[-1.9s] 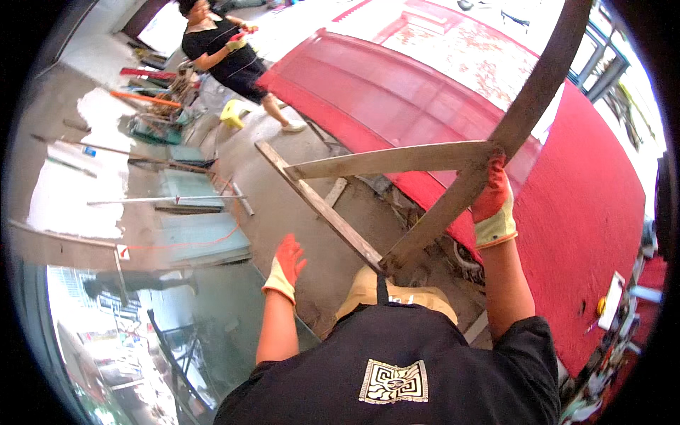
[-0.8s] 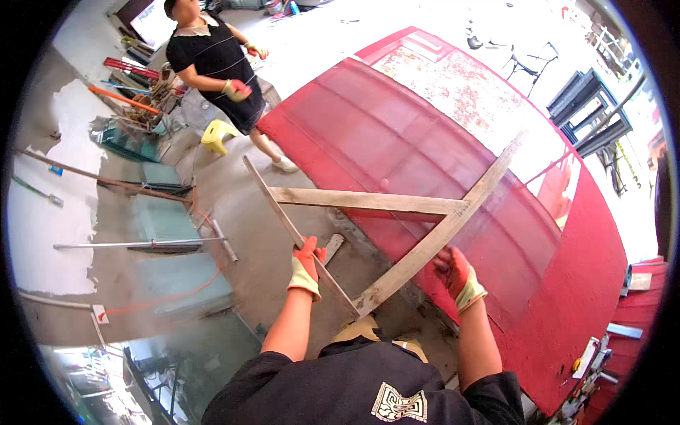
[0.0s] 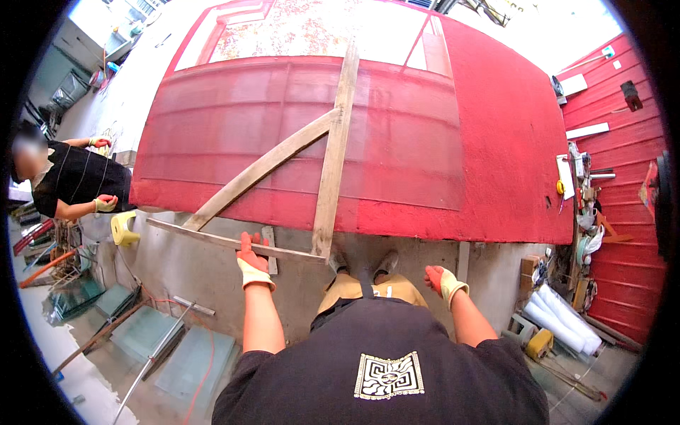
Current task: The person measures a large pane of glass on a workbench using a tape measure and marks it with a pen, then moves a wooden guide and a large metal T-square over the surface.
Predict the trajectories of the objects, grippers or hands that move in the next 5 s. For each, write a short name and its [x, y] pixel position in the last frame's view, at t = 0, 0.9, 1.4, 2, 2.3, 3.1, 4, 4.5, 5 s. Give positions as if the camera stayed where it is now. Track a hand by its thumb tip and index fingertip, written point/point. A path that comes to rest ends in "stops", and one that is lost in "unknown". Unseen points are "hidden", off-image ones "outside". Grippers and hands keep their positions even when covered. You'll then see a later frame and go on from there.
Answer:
wooden T-square with diagonal brace: [282, 152] [301, 153] stops
red pen: hidden [565, 158] [565, 158] [565, 158] [565, 158] [573, 162] [573, 175] stops
left hand: [243, 235]/[247, 235] [313, 278]/[316, 285] [448, 262]/[442, 255] [523, 184]/[521, 171] [526, 175]/[523, 164] stops
right hand: [426, 268]/[425, 274] [465, 281]/[462, 288] [484, 300]/[483, 304] [572, 223]/[571, 222] [571, 180]/[575, 174] [571, 160]/[570, 165] [571, 170]/[566, 171] stops

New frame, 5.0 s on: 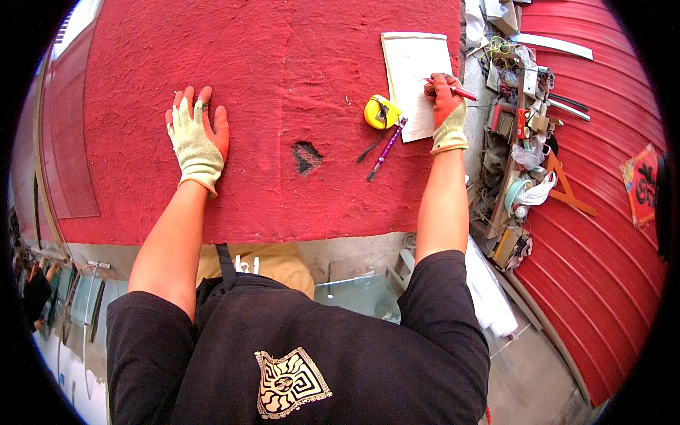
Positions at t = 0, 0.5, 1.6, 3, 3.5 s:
yellow tape measure: [381, 113] [381, 113] [381, 113] [179, 299] [200, 308]
red pen: [452, 89] [450, 88] [332, 125] stops
right hand: [438, 76]/[434, 79] [436, 74]/[434, 78] [389, 127]/[410, 108] [171, 314]/[170, 285] [196, 317]/[205, 297]

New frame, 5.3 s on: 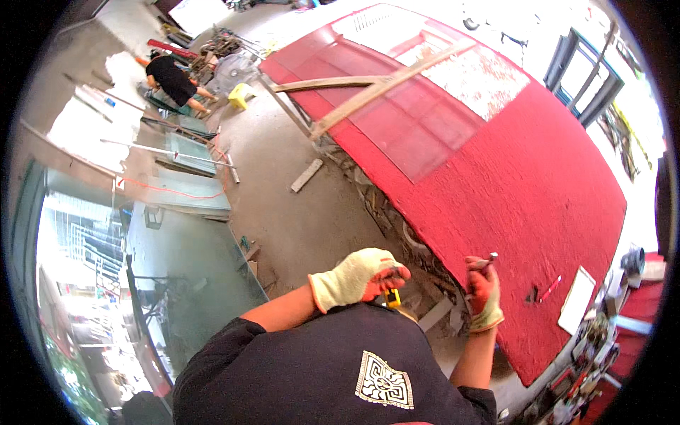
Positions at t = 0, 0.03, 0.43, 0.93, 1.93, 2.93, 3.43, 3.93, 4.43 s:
wooden T-square with diagonal brace: [345, 82] [345, 82] [345, 82] [345, 82] [345, 82] [328, 80] [335, 79] stops
yellow tape measure: [391, 297] [387, 295] [300, 233] [265, 167] [377, 146] [349, 116] [380, 147] [374, 148] [378, 153]
purple pen-shaped glass cutter: [487, 262] [470, 257] [299, 218] [324, 168] [355, 110] [338, 91] [367, 119] [365, 121] [368, 126]
left hand: [393, 274]/[397, 276] [392, 280]/[395, 278] [286, 193]/[294, 199] [248, 147]/[258, 146] [266, 98]/[268, 106] [288, 112]/[291, 124] [289, 109]/[293, 117] [288, 109]/[289, 115] [282, 104]/[284, 110]
right hand: [473, 273]/[471, 264] [456, 268]/[454, 258] [301, 233]/[305, 218] [265, 165]/[267, 169] [362, 125]/[363, 133] [342, 100]/[349, 108] [370, 132]/[378, 139] [367, 133]/[376, 139] [371, 138]/[379, 143]

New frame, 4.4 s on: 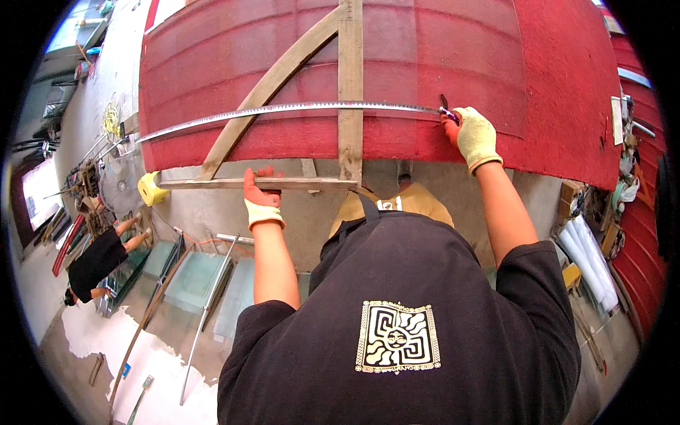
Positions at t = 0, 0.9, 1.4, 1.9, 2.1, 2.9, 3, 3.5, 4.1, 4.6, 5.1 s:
wooden T-square with diagonal brace: [282, 71] [278, 75] [280, 76] [283, 76] [284, 77] [289, 77] [290, 77] [290, 78] [292, 78] [272, 86] [272, 86]
yellow tape measure: [452, 122] [457, 126] [458, 126] stops
purple pen-shaped glass cutter: [449, 115] [456, 118] [458, 118] [459, 119] [460, 120] [463, 121] [463, 122] [463, 122] [465, 123] [462, 123] [460, 121]
left hand: [247, 171]/[255, 172] [250, 170]/[255, 169] [257, 170]/[260, 172] [259, 170]/[263, 172] [258, 170]/[263, 172] [261, 171]/[266, 173] [262, 171]/[266, 173] [263, 171]/[267, 173] [264, 171]/[267, 173] [247, 176]/[249, 178] [280, 199]/[274, 160]
right hand: [447, 119]/[454, 115] [455, 124]/[461, 117] [457, 123]/[461, 116] [458, 125]/[464, 118] [459, 125]/[464, 119] [461, 127]/[466, 119] [461, 127]/[468, 119] [462, 128]/[468, 120] [464, 129]/[469, 121] [462, 127]/[465, 119] [459, 123]/[464, 116]

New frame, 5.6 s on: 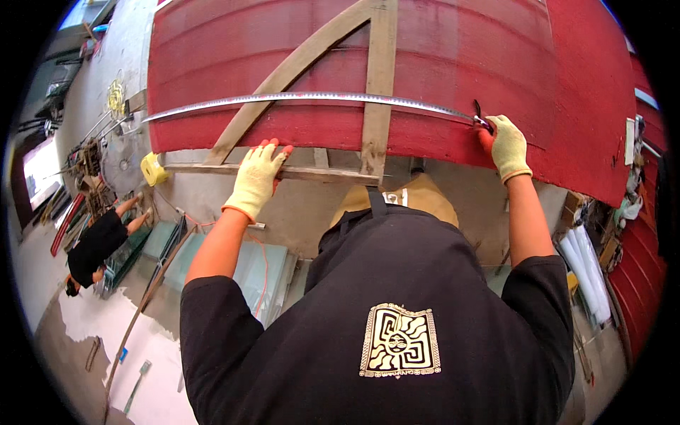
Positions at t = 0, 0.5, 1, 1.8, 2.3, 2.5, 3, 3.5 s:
wooden T-square with diagonal brace: [300, 61] [302, 61] [299, 58] [323, 39] [323, 39] [323, 39] [328, 37] [325, 33]
yellow tape measure: [484, 130] [484, 129] [483, 124] [505, 180] [548, 155] [562, 137] [579, 132] [579, 132]
purple pen-shaped glass cutter: [483, 123] [484, 123] [482, 119] [507, 152] [569, 153] [583, 142] [556, 99] [477, 18]
left hand: [275, 176]/[286, 149] [273, 179]/[288, 148] [275, 182]/[289, 147] [342, 153]/[341, 126] [343, 97]/[329, 69] [333, 76]/[318, 48] [350, 43]/[350, 22] [354, 45]/[357, 31]
right hand: [482, 128]/[488, 119] [483, 129]/[488, 120] [481, 126]/[487, 120] [499, 163]/[496, 169] [563, 140]/[551, 146] [578, 130]/[571, 141] [572, 97]/[549, 79] [492, 11]/[469, 6]

